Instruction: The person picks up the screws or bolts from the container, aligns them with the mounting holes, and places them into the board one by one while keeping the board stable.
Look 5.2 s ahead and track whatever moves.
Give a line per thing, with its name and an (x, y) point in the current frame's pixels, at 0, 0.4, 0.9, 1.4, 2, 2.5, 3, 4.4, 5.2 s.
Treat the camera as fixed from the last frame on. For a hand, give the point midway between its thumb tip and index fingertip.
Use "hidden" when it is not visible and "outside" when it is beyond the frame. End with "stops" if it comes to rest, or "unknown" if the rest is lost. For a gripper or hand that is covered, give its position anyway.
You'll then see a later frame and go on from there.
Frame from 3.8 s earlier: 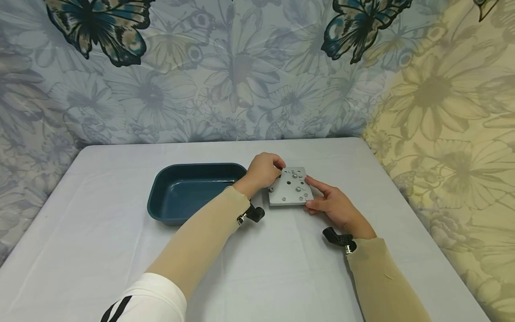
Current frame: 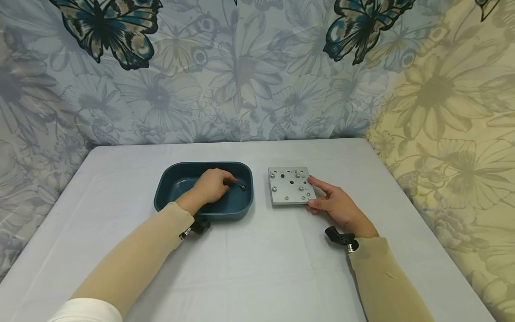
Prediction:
long silver bolt: (234, 184) (234, 186) (231, 180) (233, 185) (226, 180) (229, 180) (232, 180) (274, 170) (274, 171)
left hand: (239, 184) (239, 186) (237, 183) (240, 185) (233, 183) (234, 181) (241, 174) (282, 161) (283, 160)

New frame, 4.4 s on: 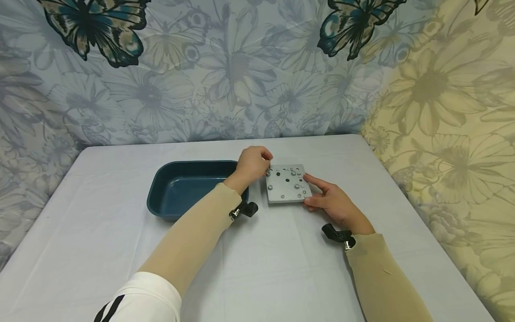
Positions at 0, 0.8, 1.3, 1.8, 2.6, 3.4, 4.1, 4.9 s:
short metal screw: (237, 186) (237, 186) (237, 186) (237, 186) (236, 189) (231, 183) (237, 174) (281, 172)
left hand: (278, 159) (279, 158) (247, 168) (244, 185) (243, 190) (239, 183) (245, 172) (288, 171)

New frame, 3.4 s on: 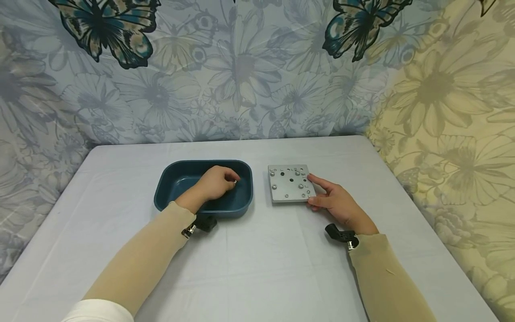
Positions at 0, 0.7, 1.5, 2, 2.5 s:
short metal screw: (236, 182) (242, 173) (285, 171) (292, 176) (293, 178)
left hand: (244, 182) (250, 171) (293, 171) (300, 175) (303, 176)

